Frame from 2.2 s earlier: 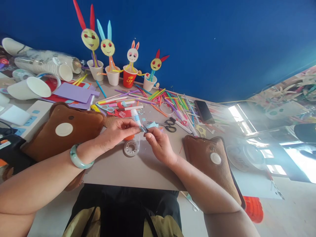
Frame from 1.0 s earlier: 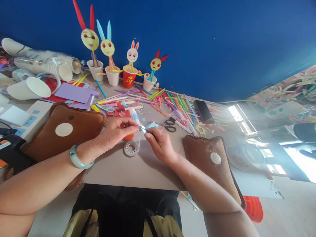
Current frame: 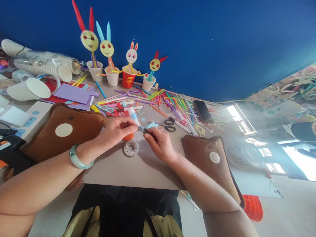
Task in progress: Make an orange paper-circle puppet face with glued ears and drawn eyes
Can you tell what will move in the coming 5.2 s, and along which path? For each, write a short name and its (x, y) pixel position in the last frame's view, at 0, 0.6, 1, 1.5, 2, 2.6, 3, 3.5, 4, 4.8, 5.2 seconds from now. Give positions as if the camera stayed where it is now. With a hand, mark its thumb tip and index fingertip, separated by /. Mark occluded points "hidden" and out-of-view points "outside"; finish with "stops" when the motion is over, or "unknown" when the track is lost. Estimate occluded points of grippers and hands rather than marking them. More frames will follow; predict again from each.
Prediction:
white and blue glue stick: (134, 117) (134, 116) (134, 117) (133, 116) (133, 115) (132, 116) (137, 121) (135, 120) (128, 114) (138, 123) (144, 122)
small black scissors: (145, 131) (144, 131) (144, 130) (144, 131) (144, 131) (155, 127) (150, 129) (152, 127) (166, 122) stops
small light blue paper ear cutout: (141, 128) (141, 129) (141, 129) (140, 129) (140, 129) (141, 128) (142, 133) (142, 131) (134, 122) (143, 135) (144, 136)
left hand: (140, 127)/(136, 130) (140, 129)/(137, 132) (140, 129)/(136, 132) (140, 129)/(136, 131) (139, 129)/(136, 131) (138, 126)/(135, 130) (142, 134)/(140, 137) (140, 132)/(137, 133) (137, 122)/(133, 125) (144, 132)/(141, 135) (144, 134)/(142, 137)
right hand: (144, 134)/(146, 138) (144, 133)/(146, 138) (145, 133)/(147, 138) (145, 133)/(148, 140) (145, 133)/(150, 140) (156, 119)/(151, 130) (143, 133)/(145, 136) (148, 128)/(150, 133) (167, 123)/(168, 121) (139, 138)/(143, 128) (145, 131)/(142, 124)

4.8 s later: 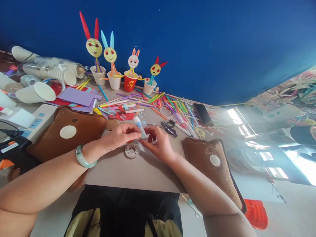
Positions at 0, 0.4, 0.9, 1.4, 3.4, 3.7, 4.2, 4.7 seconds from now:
white and blue glue stick: (139, 126) (145, 125) (144, 126) (142, 128) (141, 127) (141, 128) (147, 124) (155, 129)
small light blue paper ear cutout: (144, 137) (145, 138) (143, 133) (145, 135) (145, 137) (145, 138) (141, 128) (137, 125)
left hand: (145, 135)/(142, 137) (145, 136)/(143, 139) (145, 132)/(143, 134) (145, 133)/(143, 136) (147, 135)/(142, 140) (147, 137)/(144, 143) (141, 126)/(140, 129) (138, 123)/(136, 128)
right hand: (140, 140)/(144, 131) (146, 133)/(143, 126) (148, 134)/(146, 126) (143, 138)/(145, 135) (147, 134)/(142, 142) (148, 135)/(143, 141) (152, 128)/(147, 128) (156, 133)/(155, 126)

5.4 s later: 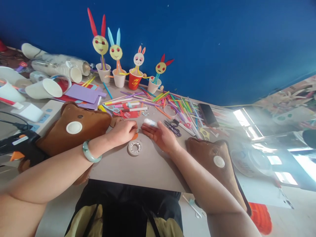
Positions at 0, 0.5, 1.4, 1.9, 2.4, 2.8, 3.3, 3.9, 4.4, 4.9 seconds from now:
left hand: (135, 129)/(135, 132) (141, 130)/(141, 133) (139, 130)/(138, 132) (138, 128)/(138, 129) (139, 131)/(142, 132) (138, 131)/(141, 132) (138, 132)/(139, 134) (138, 131)/(140, 132) (138, 132)/(139, 133) (135, 131)/(137, 134)
right hand: (156, 120)/(149, 122) (162, 117)/(155, 118) (159, 120)/(158, 124) (156, 124)/(158, 122) (156, 122)/(157, 122) (153, 128)/(155, 125) (152, 127)/(152, 125) (150, 127)/(150, 125) stops

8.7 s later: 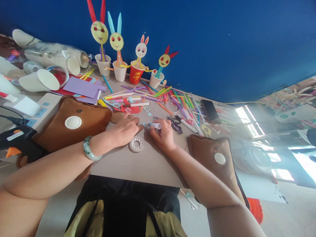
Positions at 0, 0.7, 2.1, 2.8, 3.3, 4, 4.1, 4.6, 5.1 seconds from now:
left hand: (138, 128)/(139, 130) (138, 127)/(139, 130) (136, 126)/(139, 129) (134, 126)/(143, 125) (134, 127)/(142, 127) stops

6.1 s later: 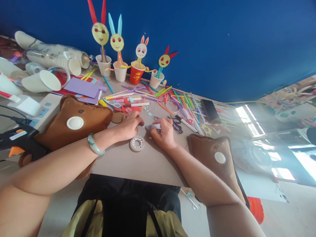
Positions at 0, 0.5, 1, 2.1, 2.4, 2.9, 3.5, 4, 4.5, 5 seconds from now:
white and blue glue stick: (155, 126) (155, 126) (154, 126) (153, 128) (153, 128) (156, 118) (160, 118) stops
right hand: (153, 127)/(153, 126) (153, 126)/(154, 125) (153, 126)/(153, 126) (152, 128)/(151, 128) (152, 128)/(152, 127) (155, 122)/(160, 116) (156, 123)/(156, 119) (154, 121)/(159, 123) (158, 121)/(168, 109) (146, 130)/(144, 129)

